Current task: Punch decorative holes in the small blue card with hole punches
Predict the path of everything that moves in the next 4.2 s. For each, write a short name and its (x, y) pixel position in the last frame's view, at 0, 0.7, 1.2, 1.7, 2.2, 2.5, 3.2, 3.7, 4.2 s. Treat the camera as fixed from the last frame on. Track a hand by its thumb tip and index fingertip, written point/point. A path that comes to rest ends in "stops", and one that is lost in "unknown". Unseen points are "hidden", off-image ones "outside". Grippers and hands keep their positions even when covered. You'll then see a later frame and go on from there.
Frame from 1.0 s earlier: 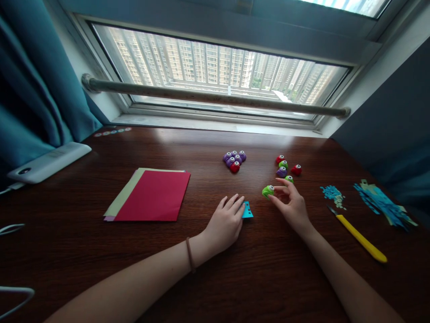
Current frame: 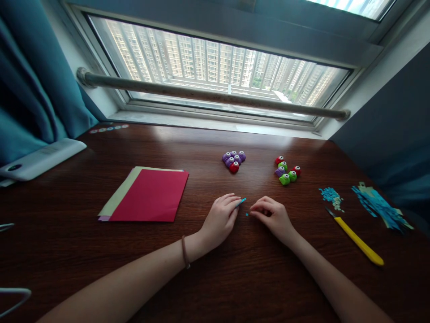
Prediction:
small blue card: (241, 202) (238, 199) (237, 193) (240, 202) (234, 202) (232, 203) (237, 201) (240, 203) (240, 206)
tiny blue paper cutout: (247, 214) (251, 213) (272, 202) (295, 190) (319, 178) stops
left hand: (237, 208)/(245, 201) (237, 204)/(244, 199) (236, 197)/(241, 195) (235, 198)/(244, 196) (234, 196)/(236, 194) (234, 196)/(231, 194) (236, 198)/(236, 201) (239, 201)/(236, 201) (240, 202)/(238, 206)
right hand: (254, 211)/(253, 211) (253, 212)/(254, 214) (279, 189)/(280, 190) (338, 179)/(335, 177) (339, 179)/(335, 177) (339, 178)/(335, 174) (251, 214)/(247, 210) (255, 215)/(246, 214) (259, 209)/(250, 205)

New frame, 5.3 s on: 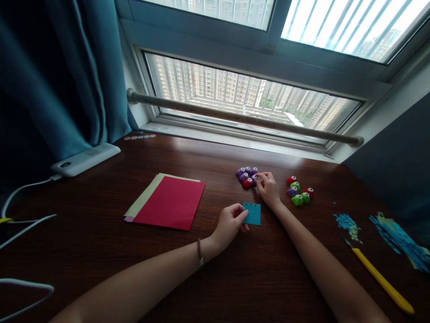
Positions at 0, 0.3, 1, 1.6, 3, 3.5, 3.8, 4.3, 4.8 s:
small blue card: (252, 214) (252, 214) (252, 212) (254, 216) (253, 217) (254, 219) (255, 221) (253, 226) (252, 227)
purple hole punch: (255, 179) (256, 183) (268, 211) (269, 214) (267, 215) (265, 217) (264, 217) (260, 221) (260, 219)
left hand: (251, 210)/(248, 216) (251, 211)/(248, 216) (250, 209)/(247, 214) (253, 212)/(250, 218) (252, 212)/(248, 219) (253, 214)/(250, 221) (251, 218)/(247, 225) (251, 225)/(246, 230) (250, 229)/(245, 221)
right hand: (257, 180)/(256, 176) (259, 184)/(258, 180) (274, 213)/(269, 203) (270, 220)/(266, 207) (265, 224)/(268, 213) (264, 225)/(265, 213) (264, 225)/(263, 212) (260, 226)/(258, 218) (260, 225)/(259, 217)

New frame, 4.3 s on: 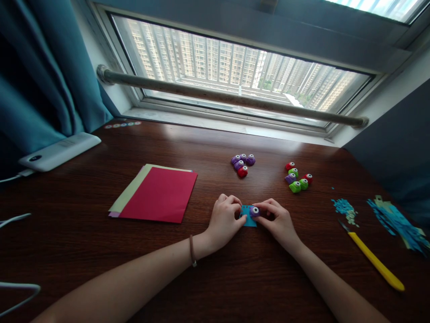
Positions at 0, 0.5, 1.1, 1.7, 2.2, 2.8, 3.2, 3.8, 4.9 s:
purple hole punch: (255, 212) (255, 210) (255, 210) (255, 210) (255, 211) (255, 210) (255, 211) (257, 212) (287, 188)
left hand: (246, 215)/(240, 220) (245, 219)/(239, 212) (247, 213)/(241, 203) (256, 228)/(267, 209) (255, 227)/(261, 204) (251, 225)/(260, 211) (251, 225)/(259, 212) (245, 220)/(262, 209) (244, 216)/(242, 212)
right hand: (255, 216)/(253, 207) (255, 215)/(254, 207) (255, 215)/(256, 203) (266, 205)/(270, 199) (263, 219)/(257, 205) (262, 223)/(253, 205) (261, 223)/(253, 206) (260, 217)/(257, 198) (285, 191)/(292, 181)

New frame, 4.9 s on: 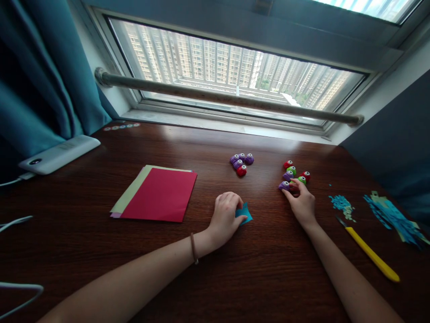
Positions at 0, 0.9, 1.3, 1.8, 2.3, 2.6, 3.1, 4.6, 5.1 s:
purple hole punch: (284, 187) (276, 191) (265, 204) (253, 211) (252, 209) (252, 209) (252, 210) (259, 224) (275, 187)
yellow craft knife: (370, 252) (370, 252) (370, 252) (370, 252) (367, 251) (313, 261) (273, 251) (370, 265) (370, 265)
left hand: (243, 214)/(241, 210) (236, 217)/(245, 217) (247, 221)/(253, 199) (250, 217)/(253, 207) (248, 214)/(251, 204) (248, 217)/(250, 206) (248, 218)/(251, 207) (255, 228)/(260, 210) (250, 216)/(253, 201)
right hand: (282, 189)/(290, 179) (282, 188)/(277, 185) (271, 197)/(264, 195) (317, 218)/(317, 210) (365, 253)/(366, 243) (311, 268)/(309, 250) (274, 254)/(263, 252) (282, 234)/(280, 215) (277, 186)/(277, 183)

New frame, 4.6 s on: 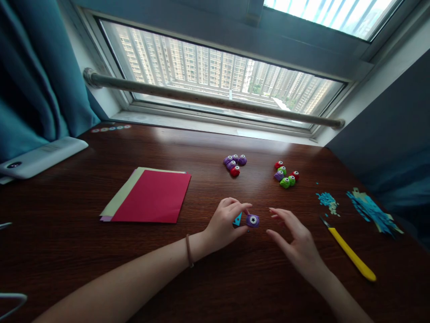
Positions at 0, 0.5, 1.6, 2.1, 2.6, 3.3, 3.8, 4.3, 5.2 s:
small blue card: (237, 219) (237, 219) (237, 219) (237, 219) (237, 219) (237, 219) (238, 215) (239, 213) (239, 208)
purple hole punch: (253, 220) (267, 185) stops
purple hole punch: (242, 160) (242, 160) (242, 160) (242, 160) (242, 160) (242, 160) (242, 160) (242, 160) (259, 199)
tiny blue paper cutout: hidden (248, 230) (248, 230) (313, 191) hidden hidden hidden hidden hidden
left hand: (249, 225)/(254, 207) (244, 214)/(246, 199) (237, 205)/(241, 197) (229, 196)/(232, 191) (229, 197)/(232, 191) (229, 196)/(232, 191) (242, 219)/(247, 213) (243, 217)/(245, 210) (239, 213)/(236, 195)
right hand: (274, 229)/(272, 211) (270, 185)/(269, 182) (250, 229)/(250, 231) (314, 191)/(313, 192) (335, 194)/(331, 192) (326, 185)/(321, 188) (315, 183)/(316, 187) (257, 163)/(255, 158) (262, 206)/(262, 195)

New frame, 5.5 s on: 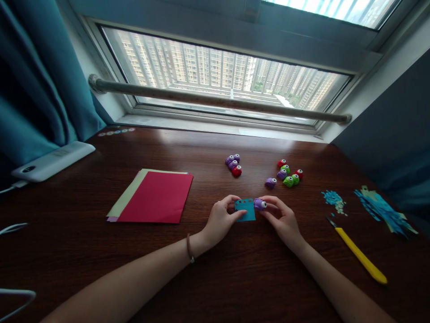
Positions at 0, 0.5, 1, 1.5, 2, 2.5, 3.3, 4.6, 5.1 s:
purple hole punch: (260, 205) (260, 206) (258, 207) (252, 213) (251, 214) (252, 213) (250, 212) hidden (252, 214)
left hand: (246, 211)/(242, 203) (247, 213)/(242, 205) (248, 212)/(242, 204) (246, 218)/(243, 208) (245, 219)/(241, 198) (250, 229)/(244, 222) (249, 226)/(244, 221) (253, 225)/(255, 211) (248, 220)/(251, 207)
right hand: (262, 212)/(262, 201) (260, 214)/(262, 203) (261, 216)/(261, 205) (258, 218)/(252, 208) (258, 218)/(252, 210) (257, 218)/(253, 209) (257, 217)/(252, 208) (259, 224)/(249, 210) (257, 219)/(250, 204)

